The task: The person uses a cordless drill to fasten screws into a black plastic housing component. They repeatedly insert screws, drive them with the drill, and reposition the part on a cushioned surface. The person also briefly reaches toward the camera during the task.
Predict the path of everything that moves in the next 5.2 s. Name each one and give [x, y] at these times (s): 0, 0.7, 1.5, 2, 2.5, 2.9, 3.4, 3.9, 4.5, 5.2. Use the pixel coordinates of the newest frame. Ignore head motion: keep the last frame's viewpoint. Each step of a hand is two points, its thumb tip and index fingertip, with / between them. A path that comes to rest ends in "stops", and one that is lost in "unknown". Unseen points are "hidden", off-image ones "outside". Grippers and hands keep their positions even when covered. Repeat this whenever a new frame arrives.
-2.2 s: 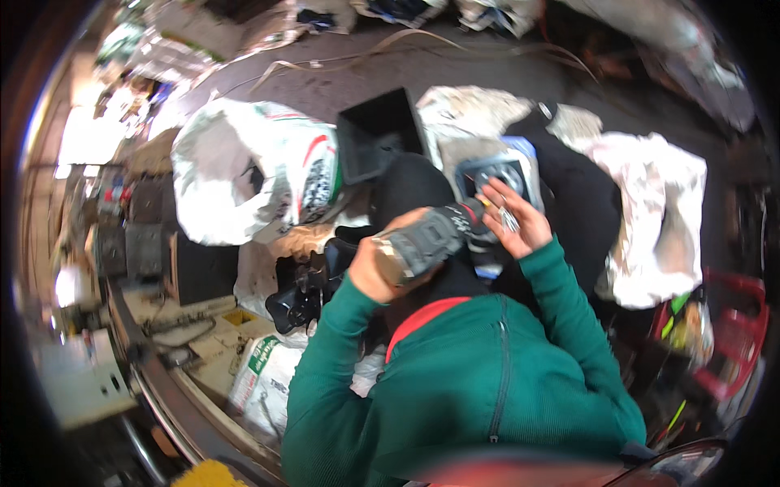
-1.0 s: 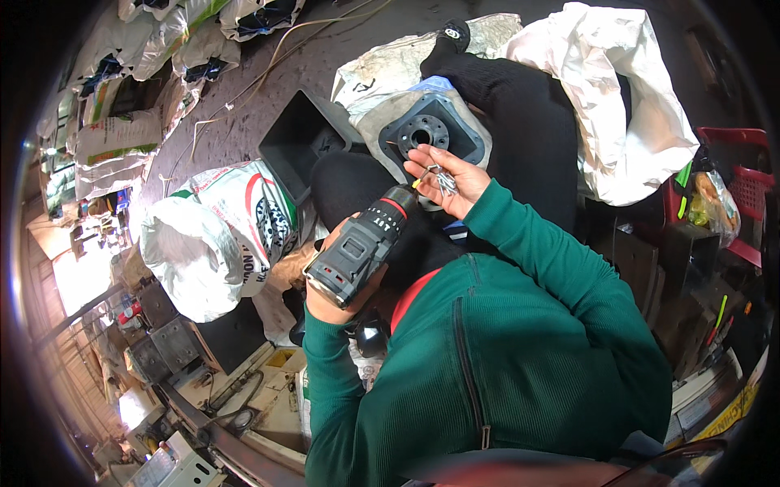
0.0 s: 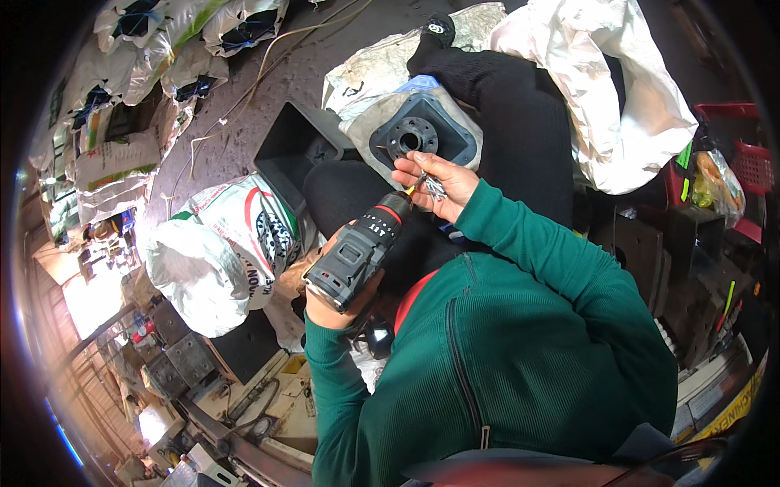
grey cordless drill: [357, 252] [347, 255] [383, 261] [391, 262] [382, 257] [360, 234] [358, 195] [364, 187] [378, 185] [362, 260]
handful of silver screws: [434, 186] [441, 206] [437, 209] [436, 207] [432, 204] hidden hidden hidden hidden [467, 145]
left hand: [376, 268]/[364, 235] [362, 277]/[347, 239] [384, 276]/[371, 239] [384, 274]/[370, 233] [384, 268]/[370, 229] [378, 253]/[362, 210] [371, 220]/[362, 183] [362, 217]/[358, 183] [389, 210]/[376, 188] [386, 283]/[349, 243]
right hand: [422, 154]/[408, 156] [426, 170]/[411, 190] [421, 180]/[414, 185] [419, 179]/[411, 183] [418, 176]/[409, 180] [453, 153]/[438, 158] [433, 133]/[430, 139] [427, 139]/[424, 149] [432, 142]/[431, 142] [459, 125]/[446, 115]

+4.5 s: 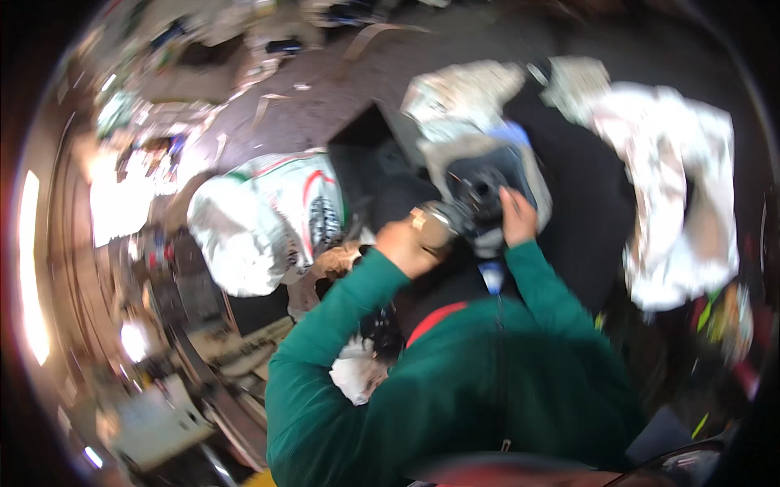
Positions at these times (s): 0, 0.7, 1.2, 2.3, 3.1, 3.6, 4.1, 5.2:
grey cordless drill: [444, 223] [409, 292] [401, 292] [433, 241] [455, 216] [456, 217] [444, 231] [377, 306]
handful of silver screws: hidden [534, 209] [494, 239] hidden hidden hidden hidden [462, 247]
left hand: [446, 250]/[440, 225] [421, 317]/[402, 273] [411, 302]/[403, 270] [442, 266]/[440, 223] [456, 238]/[455, 207] [456, 239]/[457, 205] [453, 264]/[449, 222] [393, 326]/[372, 291]
right hand: [503, 193]/[502, 191] [534, 188]/[525, 174] [492, 206]/[478, 202] [498, 213]/[498, 211] [483, 207]/[481, 208] [478, 216]/[477, 219] [495, 209]/[493, 208] [460, 218]/[435, 218]

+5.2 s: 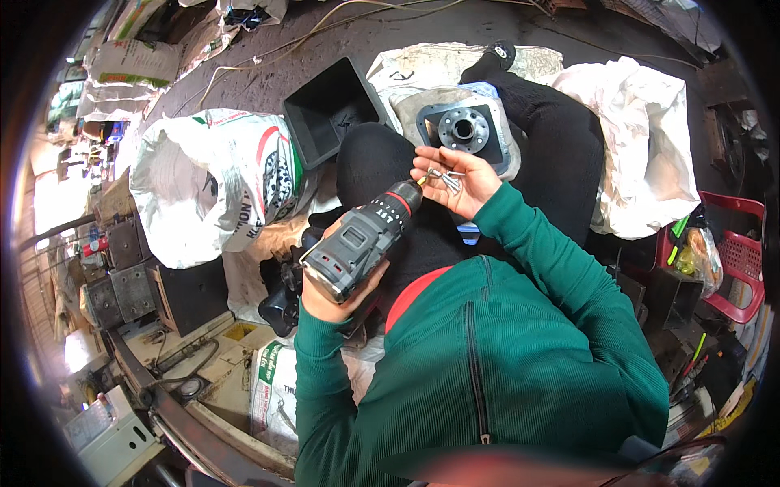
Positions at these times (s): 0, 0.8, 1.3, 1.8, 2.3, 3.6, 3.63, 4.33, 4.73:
grey cordless drill: [361, 242] [369, 223] [420, 214] [406, 204] [405, 136] [443, 123] [445, 122] [410, 254] [410, 254]
handful of silver screws: [448, 180] [475, 184] hidden hidden hidden hidden hidden hidden hidden
black plastic horn housing: [461, 134] [461, 134] [461, 134] [461, 134] [464, 135] [468, 135] [468, 130] [361, 160] [304, 297]
left hand: [379, 269]/[358, 221] [394, 252]/[384, 211] [421, 252]/[410, 190] [418, 222]/[420, 174] [430, 153]/[427, 121] [457, 140]/[449, 119] [459, 144]/[450, 122] [349, 226]/[317, 192] [306, 296]/[298, 294]
right hand: [447, 149]/[419, 151] [463, 159]/[451, 165] [468, 147]/[468, 162] [483, 139]/[465, 149] [472, 132]/[471, 134] [461, 147]/[464, 146] [464, 146]/[467, 145] [433, 136]/[426, 137] [458, 124]/[446, 125]

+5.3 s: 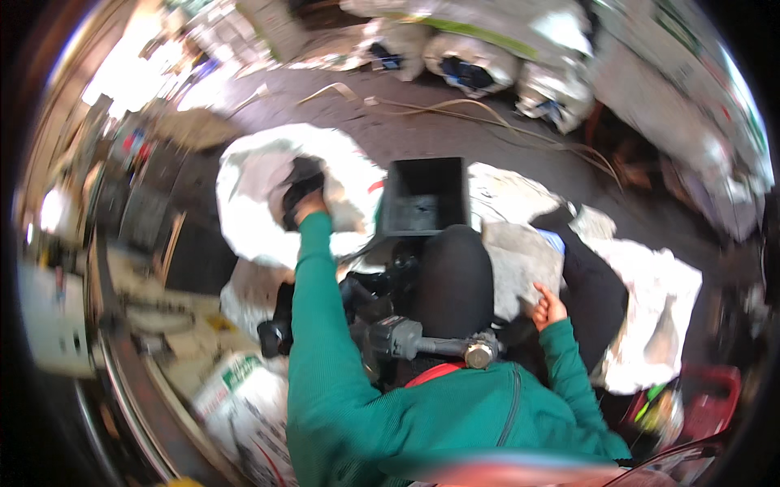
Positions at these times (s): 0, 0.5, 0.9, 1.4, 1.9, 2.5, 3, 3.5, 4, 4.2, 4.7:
grey cordless drill: [436, 346] [436, 346] [436, 346] [436, 346] [436, 346] [458, 346] [480, 317] [480, 316] [470, 306] [461, 304] [469, 313]
handful of silver screws: hidden hidden hidden hidden hidden [561, 298] [543, 317] [539, 316] [541, 320] [541, 322] hidden
black plastic horn housing: [302, 185] [285, 189] [232, 176] [531, 264] [531, 273] [527, 272] [544, 273] stops
left hand: [317, 199]/[314, 198] [289, 184]/[281, 185] [219, 223]/[211, 214] [507, 251]/[501, 251] [475, 287]/[479, 267] [453, 361]/[472, 326] [490, 346]/[511, 311] [492, 347]/[510, 309] [486, 337]/[494, 301] [472, 337]/[483, 304] [481, 349]/[500, 302]
right hand: [544, 286]/[536, 284] [681, 316]/[677, 308] [625, 330]/[629, 333] [645, 330]/[648, 333] [566, 273]/[560, 275] [570, 276]/[556, 270] [569, 283]/[536, 278] [566, 285]/[534, 277] [544, 299]/[531, 291] [541, 301]/[530, 295] [532, 314]/[520, 317]

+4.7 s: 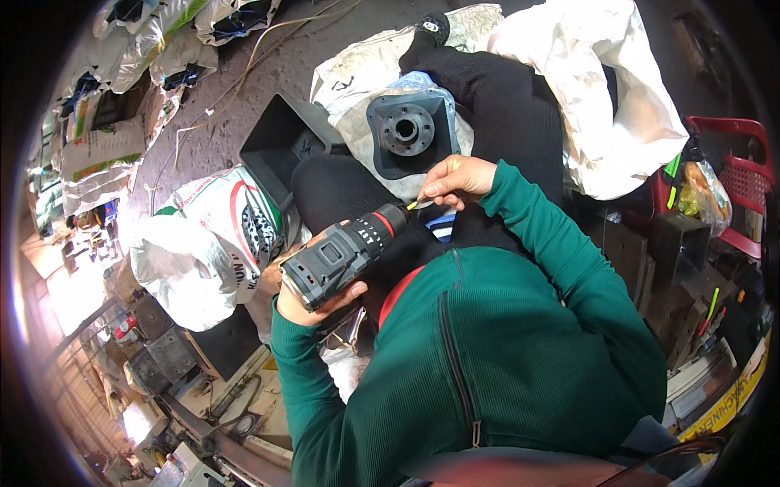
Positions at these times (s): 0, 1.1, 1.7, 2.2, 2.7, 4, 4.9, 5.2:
grey cordless drill: [341, 256] [332, 155] [328, 131] [339, 119] [343, 124] [373, 231] [352, 232] [356, 238]
left hand: [366, 289]/[346, 232] [346, 181]/[337, 158] [343, 159]/[330, 137] [356, 148]/[340, 125] [351, 152]/[339, 129] [385, 256]/[376, 223] [369, 261]/[358, 229] [369, 262]/[361, 224]
right hand: [424, 190]/[419, 199] [414, 129]/[416, 140] [409, 130]/[411, 141] [413, 143]/[429, 157] [415, 148]/[430, 162] [438, 157]/[409, 165] [423, 167]/[417, 171] [420, 165]/[412, 172]

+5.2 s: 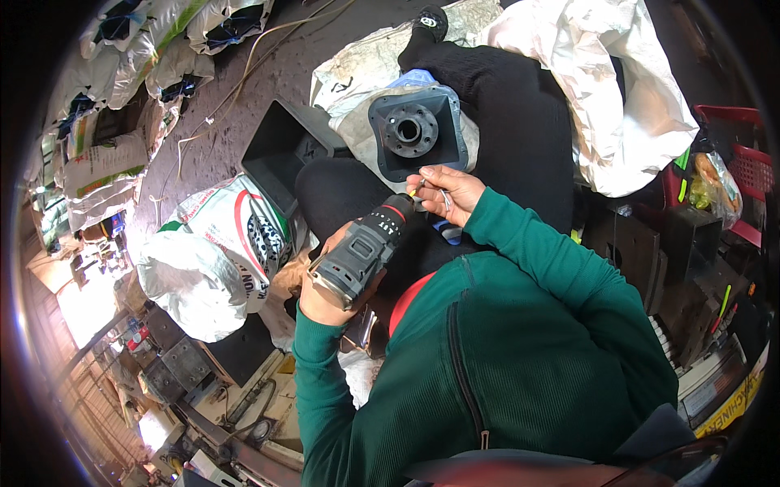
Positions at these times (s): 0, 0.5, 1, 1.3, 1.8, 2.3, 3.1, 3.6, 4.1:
grey cordless drill: [362, 251] [334, 227] [335, 189] [339, 173] [347, 131] [350, 132] [333, 154] [358, 253] [355, 257]
handful of silver screws: [446, 200] hidden hidden hidden hidden hidden hidden [442, 177] [433, 191]
black plastic horn housing: [417, 131] [414, 130] [399, 129] [400, 129] [404, 122] [405, 122] [398, 128] [400, 140] [400, 140]
black round flange with holes: [408, 129] [409, 131] [396, 149] [395, 149] [395, 150] [394, 152] [392, 148] stops
left hand: [377, 272]/[367, 235] [354, 252]/[341, 217] [356, 211]/[342, 176] [354, 197]/[345, 169] [355, 162]/[348, 134] [352, 158]/[350, 130] [357, 183]/[344, 157] [376, 271]/[373, 253] [374, 279]/[354, 236]
right hand: [426, 168]/[418, 176] [455, 112]/[443, 118] [419, 117]/[418, 131] [420, 119]/[417, 132] [417, 119]/[414, 132] [415, 121]/[413, 134] [410, 118]/[412, 128] [440, 156]/[426, 147] [424, 161]/[411, 162]

